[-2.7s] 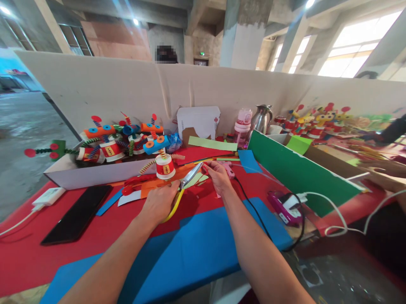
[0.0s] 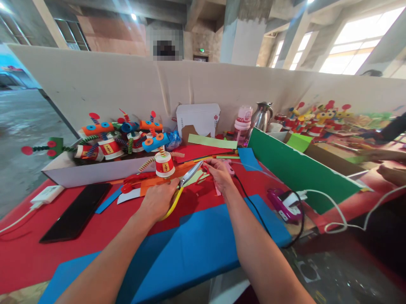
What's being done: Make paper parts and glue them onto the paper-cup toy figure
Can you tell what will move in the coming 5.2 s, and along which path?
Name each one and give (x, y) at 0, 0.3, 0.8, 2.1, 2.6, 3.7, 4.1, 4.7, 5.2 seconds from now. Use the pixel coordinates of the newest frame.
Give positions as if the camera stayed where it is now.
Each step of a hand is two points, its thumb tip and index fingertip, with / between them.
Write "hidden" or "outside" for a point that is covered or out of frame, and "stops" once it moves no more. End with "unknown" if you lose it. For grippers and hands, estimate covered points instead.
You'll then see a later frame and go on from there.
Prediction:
yellow-handled scissors: (180, 183) (180, 183) (179, 184) (179, 184) (180, 185) (177, 185) (178, 194) (191, 190) (191, 190)
small red paper piece: (204, 165) (204, 165) (203, 165) (204, 165) (205, 165) (215, 159) (215, 158) (215, 159) (188, 168)
left hand: (173, 191)/(177, 185) (173, 191)/(176, 185) (174, 190)/(176, 185) (174, 190)/(176, 184) (173, 192)/(176, 186) (167, 192)/(172, 185) (173, 199)/(173, 189) (183, 186)/(184, 187) (188, 168)/(186, 171)
right hand: (202, 163)/(202, 163) (202, 162)/(203, 163) (203, 162)/(203, 163) (201, 166)/(202, 166) (201, 167)/(203, 167) (216, 156)/(219, 153) (216, 154)/(219, 155) (216, 154)/(218, 157) (189, 168)/(191, 171)

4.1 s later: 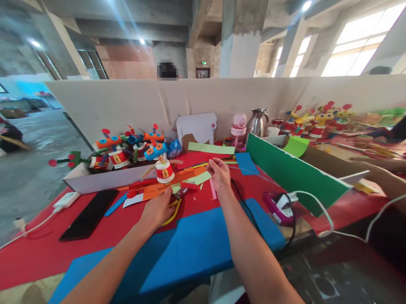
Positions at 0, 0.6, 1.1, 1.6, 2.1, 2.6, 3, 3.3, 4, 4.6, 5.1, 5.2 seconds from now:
yellow-handled scissors: (176, 198) (187, 197) stops
small red paper piece: (209, 163) (209, 164) (183, 173) (175, 182) (181, 186) (177, 184) (174, 180) (168, 176) (164, 173) hidden hidden hidden
pink hot glue gun: (225, 170) (225, 170) (225, 170) (225, 170) (225, 170) (225, 170) (221, 167) (221, 161) (195, 161) (188, 151) (187, 171) (183, 178)
left hand: (172, 202)/(172, 193) (180, 190)/(181, 191) (183, 172)/(182, 176) (175, 183)/(175, 184) (182, 188)/(182, 191) (177, 184)/(179, 187) (173, 180)/(174, 182) (168, 177)/(168, 178) (162, 173)/(164, 175) (139, 160)/(142, 163) (152, 200)/(154, 203) (154, 211)/(154, 211)
right hand: (209, 159)/(213, 160) (209, 159)/(212, 162) (183, 173)/(186, 176) (183, 173)/(185, 178) (208, 164)/(207, 169) (235, 161)/(232, 163) (220, 169)/(221, 173) (220, 162)/(223, 169) (195, 167)/(201, 170) (188, 160)/(193, 163) (188, 175)/(197, 182) (184, 183)/(193, 189)

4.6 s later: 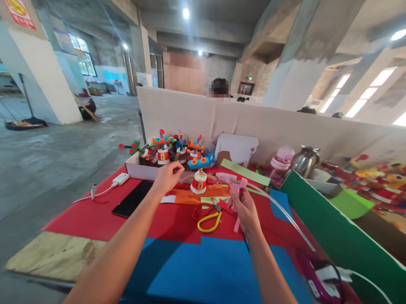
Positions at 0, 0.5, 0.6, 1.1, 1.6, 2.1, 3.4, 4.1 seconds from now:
pink hot glue gun: (234, 183) (226, 203) (221, 208) (219, 213) (220, 210) (212, 215) stops
left hand: (184, 171)/(184, 175) (184, 212)/(185, 215) (182, 221)/(182, 221) (187, 215)/(190, 207) (191, 205)/(191, 204) (187, 205)/(186, 205) stops
right hand: (230, 190)/(232, 192) (228, 205)/(231, 213) (221, 211)/(225, 218) (217, 217)/(219, 220) (219, 216)/(220, 206) (212, 222)/(210, 212) stops

